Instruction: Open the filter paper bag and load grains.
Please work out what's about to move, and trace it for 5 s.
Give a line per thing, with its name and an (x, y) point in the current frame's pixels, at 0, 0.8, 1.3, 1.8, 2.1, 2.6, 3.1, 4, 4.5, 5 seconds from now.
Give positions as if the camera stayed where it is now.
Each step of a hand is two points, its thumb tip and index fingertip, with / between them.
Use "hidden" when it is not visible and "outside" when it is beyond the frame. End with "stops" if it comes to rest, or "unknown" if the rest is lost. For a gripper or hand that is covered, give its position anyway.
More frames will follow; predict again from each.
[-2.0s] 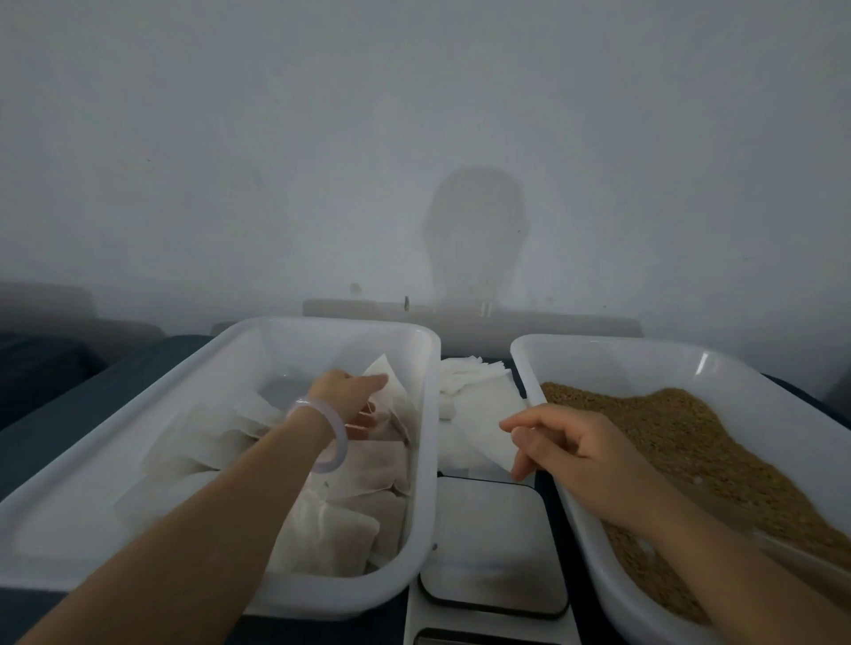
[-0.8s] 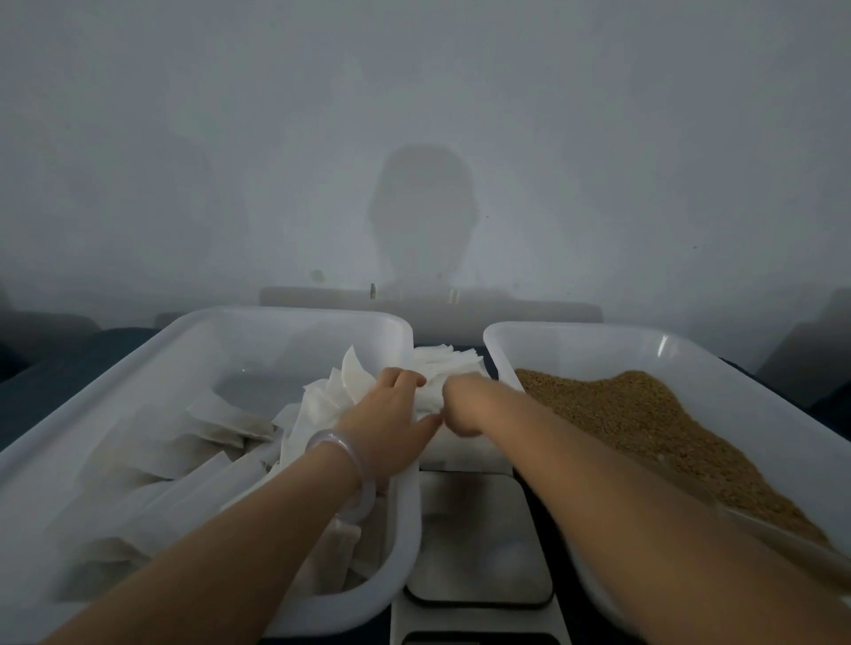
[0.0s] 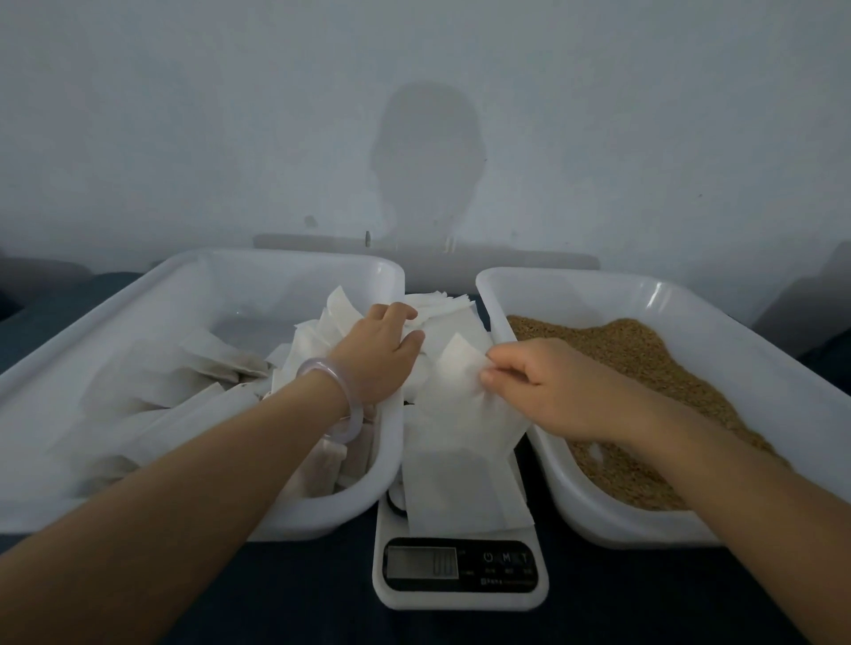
white drawstring filter paper bag: (465, 392) (478, 416) (473, 312) (470, 319) (455, 326) (464, 343) (477, 332) (519, 347) (521, 358) (522, 359)
clear plastic scoop: (671, 425) (671, 425) (671, 425) (671, 425) (671, 425) (671, 425) (671, 425) (671, 425) (671, 425) (681, 376)
left hand: (414, 326)/(413, 309) (409, 315)/(407, 305) (465, 341)/(441, 274) (471, 316)/(453, 324) (483, 340)/(430, 340) (477, 336)/(448, 331) (428, 335)/(431, 330) (535, 379)/(516, 329) (552, 377)/(531, 332) (561, 384)/(532, 330)
right hand: (475, 370)/(518, 395) (459, 353)/(460, 355) (470, 297)/(478, 297) (507, 279)/(500, 280) (466, 338)/(466, 332) (468, 340)/(460, 351) (504, 337)/(483, 335) (530, 361)/(514, 349) (604, 354)/(602, 349) (710, 424)/(728, 406)

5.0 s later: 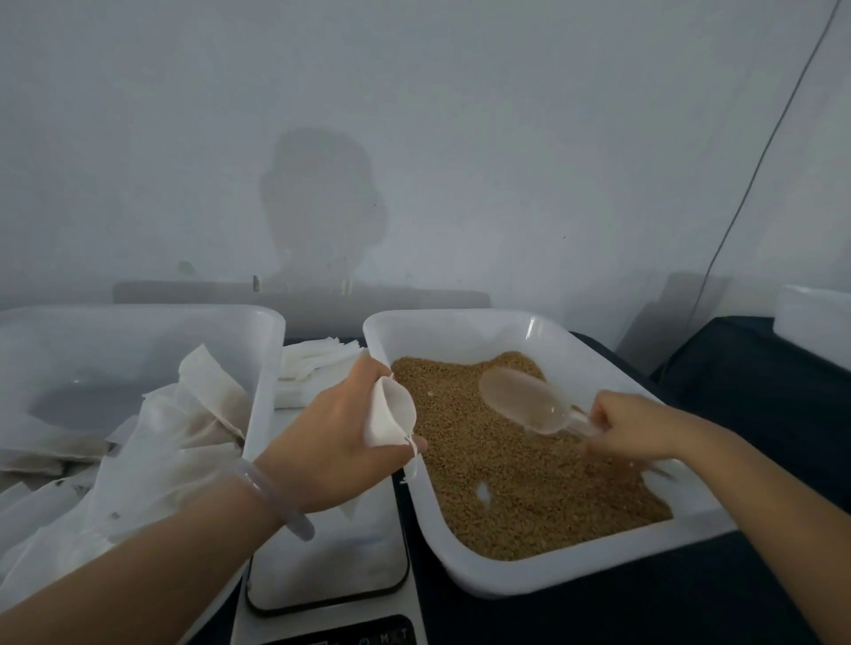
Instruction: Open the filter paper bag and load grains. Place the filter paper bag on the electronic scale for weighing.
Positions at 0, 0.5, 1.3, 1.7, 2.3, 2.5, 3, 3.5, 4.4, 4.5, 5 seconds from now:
white drawstring filter paper bag: (390, 415) (395, 424) (397, 410) (478, 381) (478, 405) (479, 410) (485, 421) (479, 419) (463, 376) (458, 364) (350, 377)
clear plastic scoop: (548, 408) (547, 347) (530, 395) (572, 407) (594, 375) (586, 387) (569, 377) (557, 383) (540, 455) (553, 517) (553, 517)
left hand: (428, 437)/(398, 384) (435, 439)/(404, 388) (451, 450)/(406, 362) (532, 401)/(483, 350) (513, 429)/(475, 370) (517, 436)/(477, 379) (519, 440)/(474, 398) (517, 431)/(469, 399) (480, 323)/(490, 343) (482, 292)/(502, 316) (368, 340)/(393, 326)
right hand: (577, 449)/(590, 430) (568, 386)/(568, 356) (551, 425)/(556, 424) (613, 428)/(592, 398) (657, 390)/(633, 356) (638, 383)/(613, 354) (602, 346)/(565, 318) (601, 370)/(568, 343) (550, 454)/(541, 417) (518, 399)/(510, 376) (353, 390)/(360, 385)

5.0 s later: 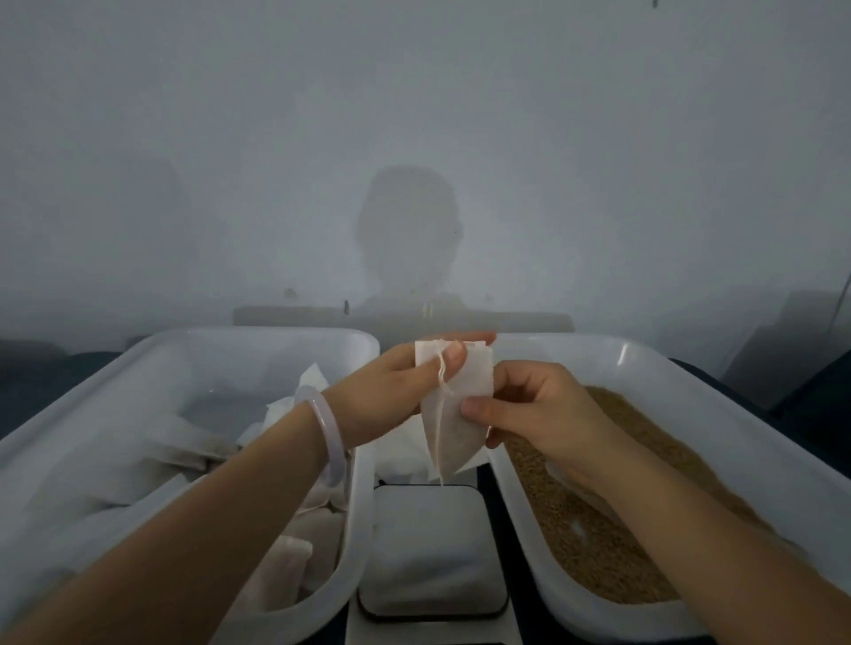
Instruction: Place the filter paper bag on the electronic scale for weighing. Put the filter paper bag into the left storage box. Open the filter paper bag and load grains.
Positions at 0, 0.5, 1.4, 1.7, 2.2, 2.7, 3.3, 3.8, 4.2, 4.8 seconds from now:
white drawstring filter paper bag: (455, 402) (435, 479) (436, 493) (434, 507) (433, 505) (434, 492) (448, 431) (456, 423) (452, 414) (449, 409)
clear plastic scoop: (585, 489) (585, 489) (585, 489) (585, 489) (585, 489) (585, 489) (585, 489) (585, 489) (652, 498) (688, 492)
left hand: (475, 367)/(493, 353) (422, 475)/(441, 444) (420, 482)/(438, 455) (437, 498)/(445, 456) (433, 492)/(443, 459) (432, 474)/(442, 450) (460, 491)/(460, 454) (471, 489)/(454, 458) (473, 482)/(469, 452) (476, 479)/(470, 438)
right hand: (460, 414)/(463, 409) (436, 483)/(447, 465) (437, 492)/(448, 478) (430, 502)/(435, 456) (433, 497)/(436, 458) (436, 495)/(440, 464) (465, 411)/(454, 388) (650, 480)/(657, 459) (692, 502)/(684, 489) (728, 470)/(696, 445)

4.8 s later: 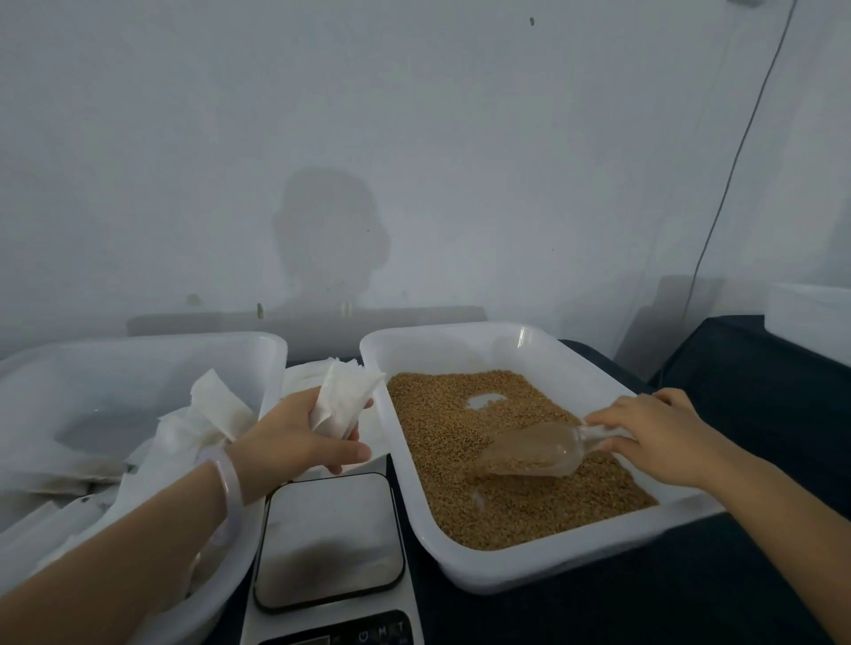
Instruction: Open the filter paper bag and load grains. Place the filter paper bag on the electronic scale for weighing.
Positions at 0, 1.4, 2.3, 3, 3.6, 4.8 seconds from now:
white drawstring filter paper bag: (343, 399) (469, 409) (449, 398) (321, 427) (321, 487) (323, 488)
clear plastic scoop: (548, 448) (562, 374) (554, 366) (520, 506) stops
left hand: (370, 461)/(365, 424) (459, 421)/(453, 410) (461, 400)/(448, 410) (353, 391)/(380, 355) (338, 468)/(316, 470) (329, 485)/(330, 463)
right hand: (592, 428)/(570, 410) (625, 348)/(591, 323) (619, 364)/(599, 342) (347, 427)/(348, 395) (335, 471)/(340, 464) (333, 495)/(334, 465)

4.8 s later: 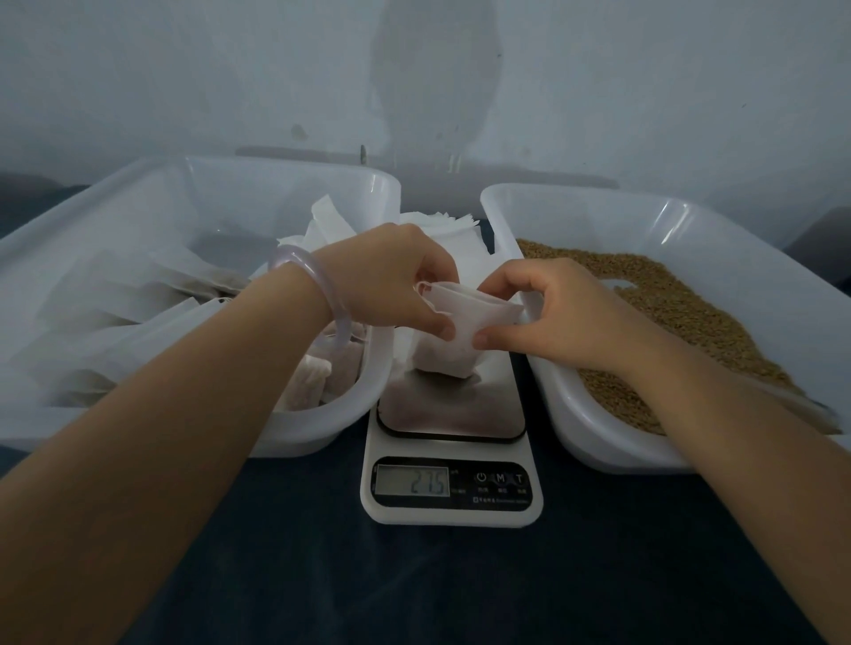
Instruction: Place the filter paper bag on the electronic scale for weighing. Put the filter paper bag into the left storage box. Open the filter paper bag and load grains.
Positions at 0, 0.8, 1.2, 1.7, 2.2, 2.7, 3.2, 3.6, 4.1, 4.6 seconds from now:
white drawstring filter paper bag: (459, 330) (344, 178) (261, 200) (225, 261) stops
white drawstring filter paper bag: (459, 274) (459, 274) (459, 274) (459, 274) (459, 274) (450, 275) (505, 197) (505, 209) (498, 242) (492, 231)
left hand: (460, 330)/(458, 309) (308, 172)/(313, 194) (227, 187)/(243, 198) (244, 177)/(237, 152) (411, 254)/(430, 247) (411, 251)/(428, 251) (551, 235)/(544, 122) (496, 204)/(494, 221) (513, 262)/(477, 243) (503, 259)/(462, 237)
right hand: (466, 340)/(469, 309) (485, 273)/(479, 254) (486, 270)/(476, 254) (488, 272)/(477, 254) (449, 264)/(460, 277) (460, 275)/(462, 274) (518, 187)/(489, 200) (531, 196)/(519, 161) (509, 223)/(494, 255) (531, 201)/(507, 222)

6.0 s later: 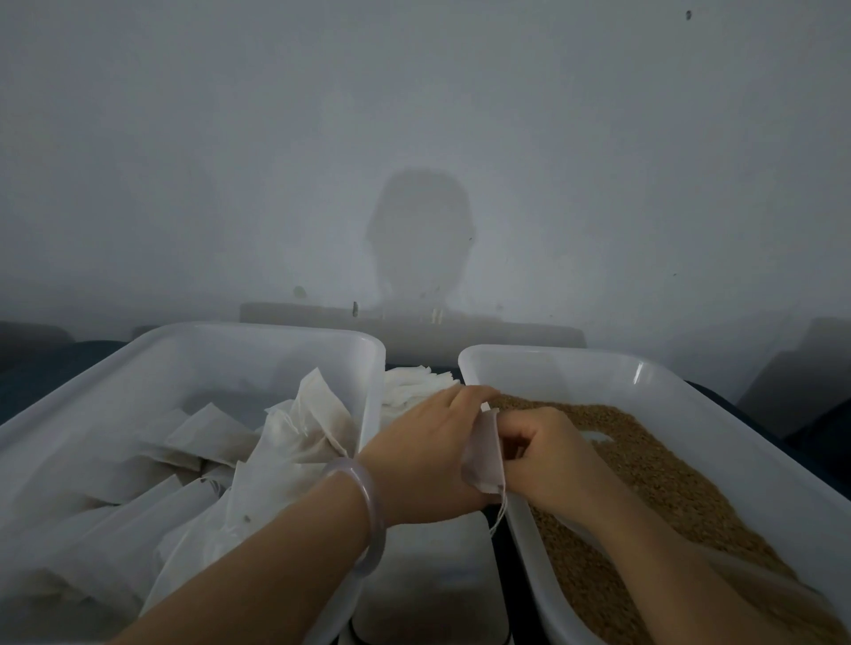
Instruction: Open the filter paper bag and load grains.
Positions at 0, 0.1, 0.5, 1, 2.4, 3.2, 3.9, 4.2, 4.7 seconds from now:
white drawstring filter paper bag: (483, 452) (482, 451) (460, 422) (465, 427) (464, 437) (613, 468) (624, 484) (623, 486) (609, 463)
clear plastic scoop: (705, 561) (705, 561) (705, 561) (632, 495) (645, 491) (730, 443) (733, 457) (710, 450) (718, 429)
left hand: (504, 483)/(505, 380) (499, 477)/(498, 389) (483, 437)/(456, 429) (498, 433)/(476, 433) (502, 443)/(475, 439) (656, 497)/(622, 466) (675, 522)/(625, 473) (676, 518)/(627, 476) (653, 471)/(600, 447)
right hand: (462, 464)/(460, 459) (464, 461)/(466, 462) (569, 410)/(560, 391) (681, 524)/(687, 504) (691, 508)/(683, 487) (802, 467)/(772, 424) (796, 433)/(754, 398) (759, 408)/(708, 369) (802, 428)/(779, 398)

